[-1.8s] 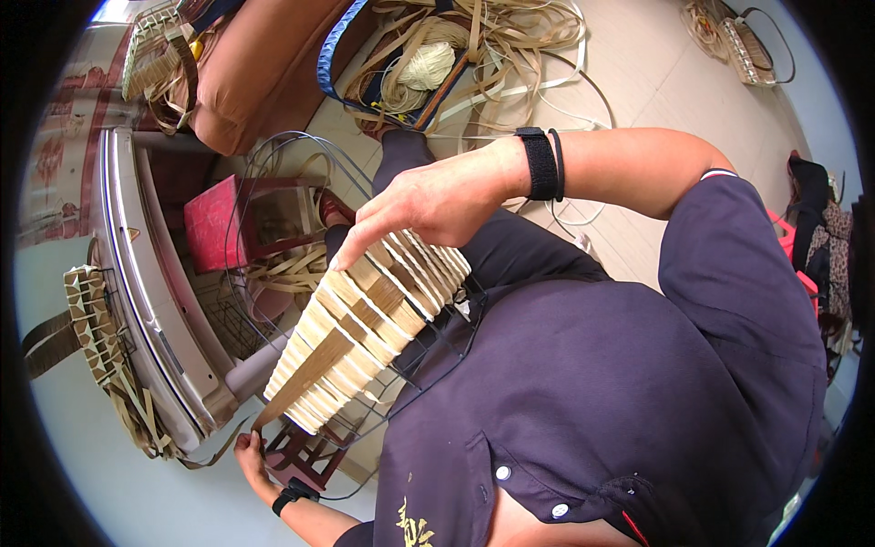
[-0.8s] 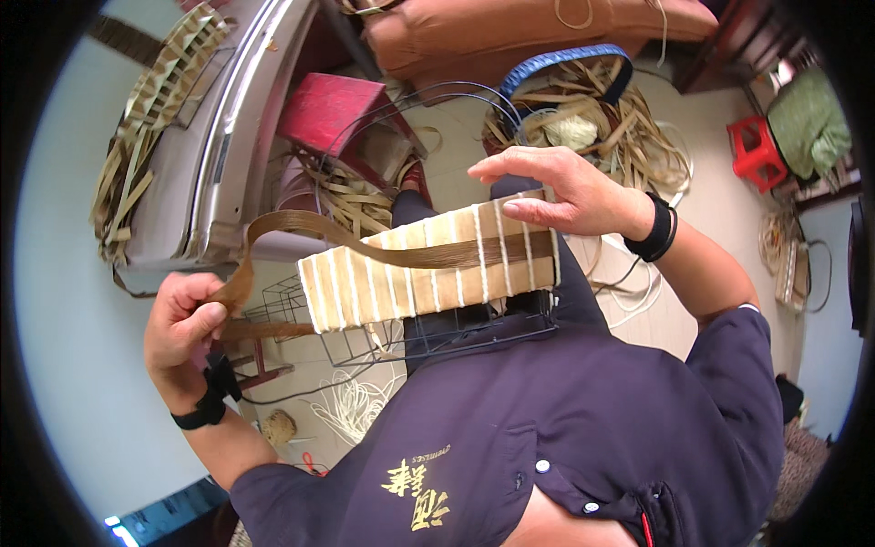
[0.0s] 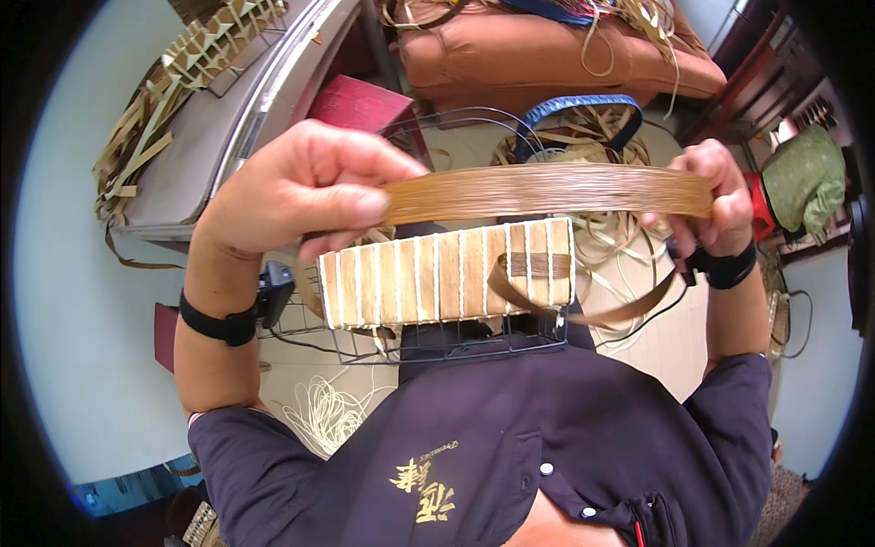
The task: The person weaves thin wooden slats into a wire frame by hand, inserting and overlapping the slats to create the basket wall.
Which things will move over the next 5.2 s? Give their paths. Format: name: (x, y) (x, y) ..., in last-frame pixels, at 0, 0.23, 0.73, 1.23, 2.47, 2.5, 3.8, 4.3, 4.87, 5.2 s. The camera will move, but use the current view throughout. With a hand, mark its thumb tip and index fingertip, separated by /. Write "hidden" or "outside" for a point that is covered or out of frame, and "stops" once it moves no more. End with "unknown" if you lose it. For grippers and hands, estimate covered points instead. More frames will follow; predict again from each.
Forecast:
wire-frame basket with woven tan wall: (447, 278) (447, 278) (447, 278) (447, 278) (454, 291) (454, 292) (458, 299) (455, 300) (464, 281) (464, 281)
long flat brown weaving strip: (547, 189) (563, 204) (494, 209) (533, 209) (571, 276) (571, 275) (569, 289) stops
left hand: (385, 205)/(426, 188) (335, 241)/(345, 238) (281, 239)/(270, 248) (449, 232)/(432, 241) (474, 261)/(470, 243) (475, 262)/(470, 243) (485, 291)/(473, 244) (482, 294)/(471, 244) (493, 227)/(480, 224) (486, 227)/(475, 216)
right hand: (721, 217)/(688, 205) (718, 219)/(721, 215) (639, 222)/(639, 239) (571, 147)/(555, 121) (550, 249)/(562, 248) (549, 249)/(560, 247) (544, 263)/(544, 263) (532, 253)/(535, 252) (515, 219)/(523, 228) (499, 225)/(507, 238)

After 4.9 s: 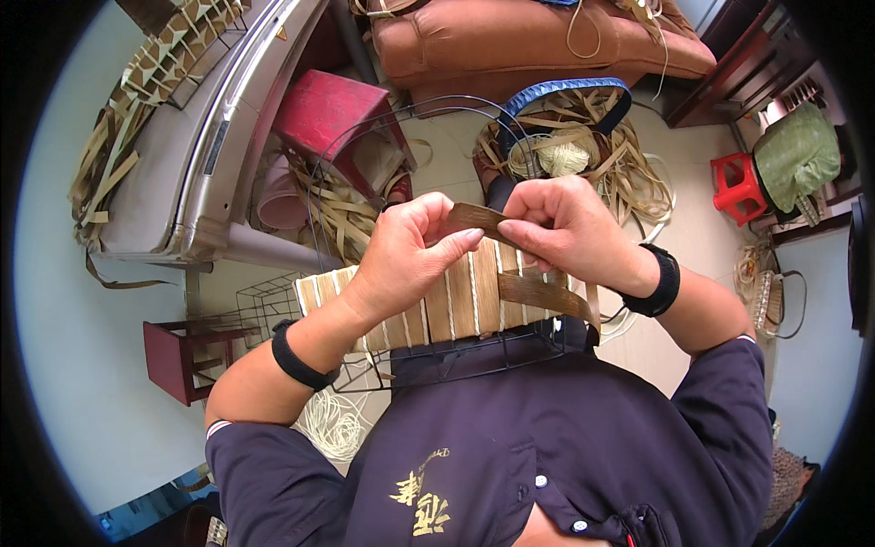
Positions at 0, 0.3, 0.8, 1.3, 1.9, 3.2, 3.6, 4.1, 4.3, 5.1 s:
wire-frame basket with woven tan wall: (448, 298) (448, 298) (448, 298) (448, 298) (448, 298) (482, 295) (487, 290) (484, 285) (474, 296) (439, 297)
long flat brown weaving strip: (563, 299) (567, 302) (569, 302) (568, 303) (567, 303) (623, 286) (543, 298) (579, 310) (609, 292) (568, 263)
left hand: (481, 236)/(466, 233) (473, 237)/(460, 225) (463, 210)/(471, 211) (460, 213)/(457, 218) (471, 245)/(477, 237) (490, 303)/(504, 270) (485, 300)/(492, 273) (493, 300)/(496, 280) (489, 303)/(487, 284) (408, 138)/(442, 134)
right hand: (505, 227)/(514, 235) (487, 233)/(496, 246) (504, 261)/(495, 251) (501, 256)/(482, 217) (495, 241)/(490, 211) (591, 169)/(584, 168) (547, 276)/(547, 286) (638, 287)/(634, 284) (729, 248)/(728, 246) (560, 285)/(541, 291)

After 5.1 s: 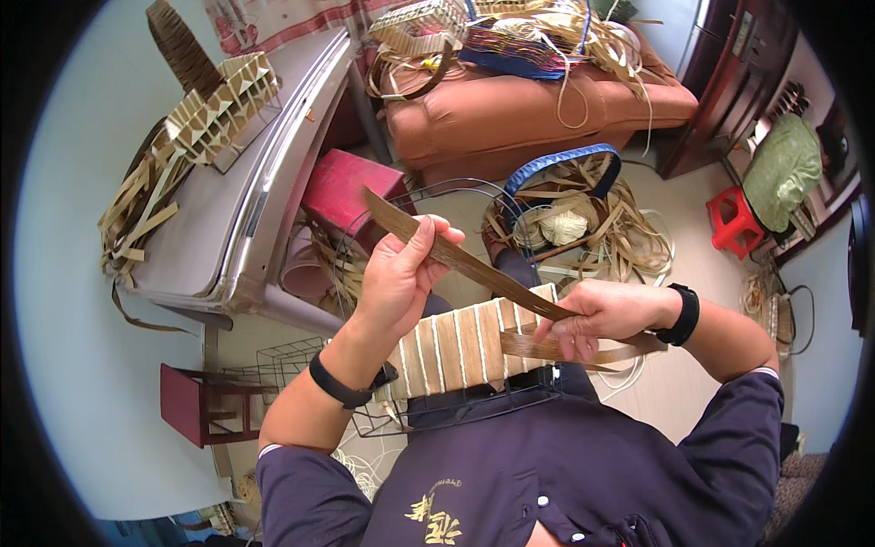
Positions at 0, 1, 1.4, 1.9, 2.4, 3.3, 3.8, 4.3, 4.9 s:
long flat brown weaving strip: (554, 312) (558, 352) (597, 355) (605, 357) (598, 351) (595, 358) (566, 359) (563, 361) (561, 366)
left hand: (421, 220)/(448, 216) (469, 259)/(456, 210) (473, 264)/(472, 230) (476, 267)/(478, 242) (470, 260)/(471, 260) (469, 335)/(464, 315) (469, 334)/(469, 315) (466, 335)/(464, 314) (451, 335)/(471, 310)
right hand: (549, 331)/(536, 339) (489, 277)/(489, 267) (501, 255)/(502, 250) (492, 270)/(500, 260) (488, 275)/(497, 272) (529, 331)/(540, 323) (519, 330)/(519, 317) (518, 333)/(522, 319) (504, 342)/(507, 330)

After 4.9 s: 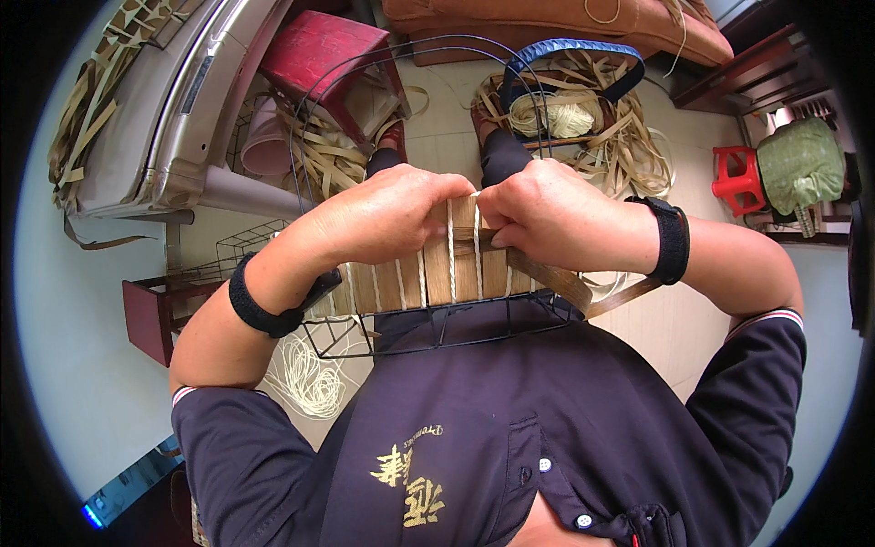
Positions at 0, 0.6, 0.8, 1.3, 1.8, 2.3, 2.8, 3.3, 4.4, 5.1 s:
wire-frame basket with woven tan wall: (432, 268) (429, 263) (427, 260) (428, 260) (428, 260) (422, 256) (414, 258) stops
long flat brown weaving strip: (574, 290) (514, 246) (505, 247) (544, 270) (563, 275) (555, 267) (548, 265) (585, 291) (557, 264) (558, 267)
left hand: (438, 228)/(466, 196) (413, 220)/(450, 195) (401, 234)/(424, 203) (414, 240)/(425, 207) (413, 249)/(429, 207) (382, 238)/(414, 205) (383, 238)/(410, 207) (392, 234)/(409, 204) (362, 252)/(406, 199) (371, 251)/(393, 217)
right hand: (506, 244)/(512, 230) (518, 235)/(506, 226) (517, 233)/(505, 224) (502, 234)/(502, 206) (546, 235)/(542, 219) (522, 222)/(522, 215) (500, 210)/(471, 189) (471, 250)/(412, 249) (542, 234)/(545, 213) (521, 231)/(529, 218)

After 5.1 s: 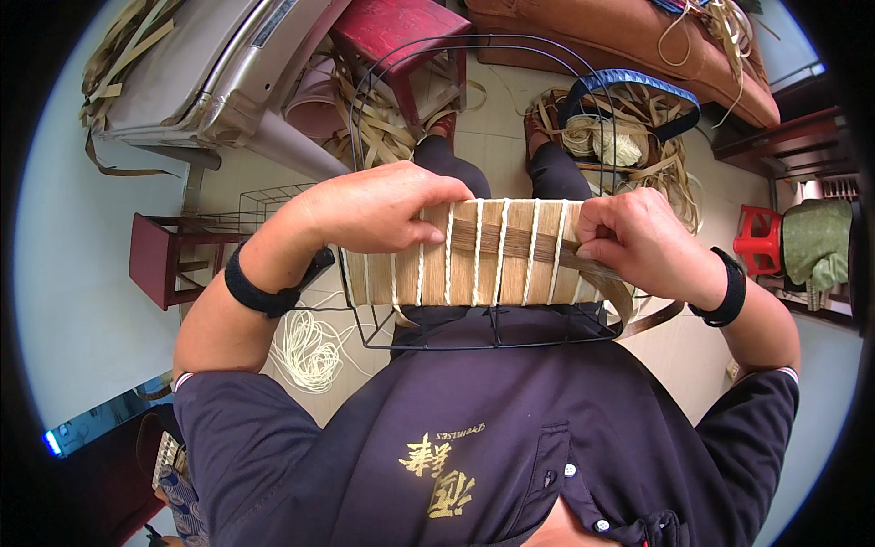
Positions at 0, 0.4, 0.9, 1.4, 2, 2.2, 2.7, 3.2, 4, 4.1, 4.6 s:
long flat brown weaving strip: (615, 290) (468, 235) (632, 318) (618, 291) (614, 287) (614, 289) (612, 281) (613, 281) (632, 313) (632, 312) (435, 251)
left hand: (438, 236)/(465, 207) (437, 237)/(471, 204) (440, 233)/(469, 201) (436, 241)/(467, 205) (433, 244)/(466, 206) (425, 248)/(468, 208) (412, 247)/(455, 201) (407, 244)/(450, 199) (417, 231)/(452, 204) (416, 232)/(452, 203) (400, 243)/(442, 196)
right hand: (587, 249)/(599, 239) (533, 270)/(488, 232) (513, 271)/(467, 239) (601, 254)/(614, 232) (601, 252)/(614, 237) (583, 249)/(597, 236) (601, 251)/(601, 237) (598, 243)/(594, 235) (519, 279)/(487, 245) (518, 279)/(490, 249) (506, 294)/(474, 255)

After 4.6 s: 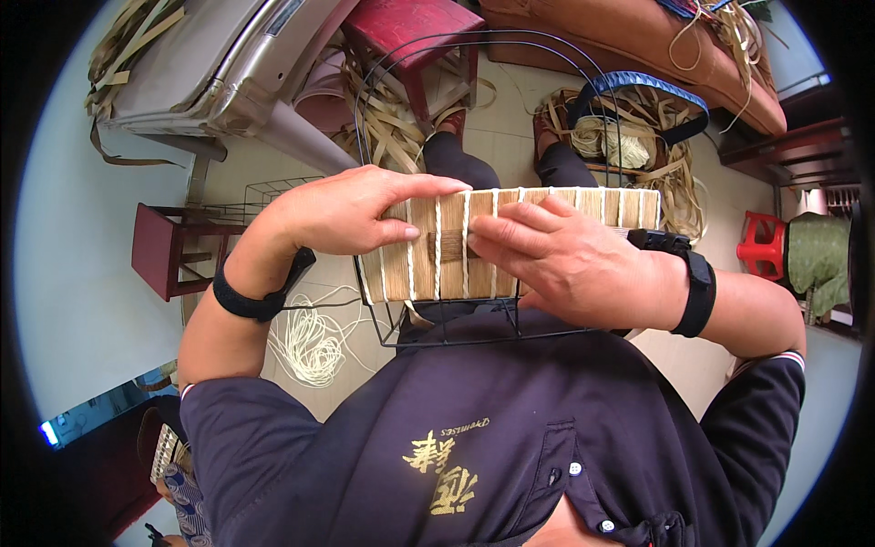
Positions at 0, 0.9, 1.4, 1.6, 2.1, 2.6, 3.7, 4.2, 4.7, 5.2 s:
wire-frame basket with woven tan wall: (510, 248) (508, 250) (509, 254) (529, 251) (581, 246) (583, 241) (556, 237) stops
long flat brown weaving strip: (450, 246) (434, 250) (444, 239) (463, 249) (528, 235) (623, 246) (512, 236) (514, 237) (503, 233) (483, 232)
left hand: (414, 237)/(458, 191) (395, 252)/(459, 193) (407, 233)/(470, 190) (428, 225)/(505, 175) (500, 202)/(561, 175) (466, 203)/(499, 180) (436, 221)/(480, 178) (440, 227)/(482, 190) (458, 236)/(464, 212) (458, 234)/(462, 212)
right hand: (520, 292)/(489, 252) (521, 312)/(488, 265) (491, 303)/(456, 269) (514, 304)/(494, 273) (574, 290)/(547, 244) (648, 261)/(656, 229) (588, 292)/(548, 249) (588, 299)/(548, 244) (578, 314)/(535, 265) (561, 319)/(501, 264)

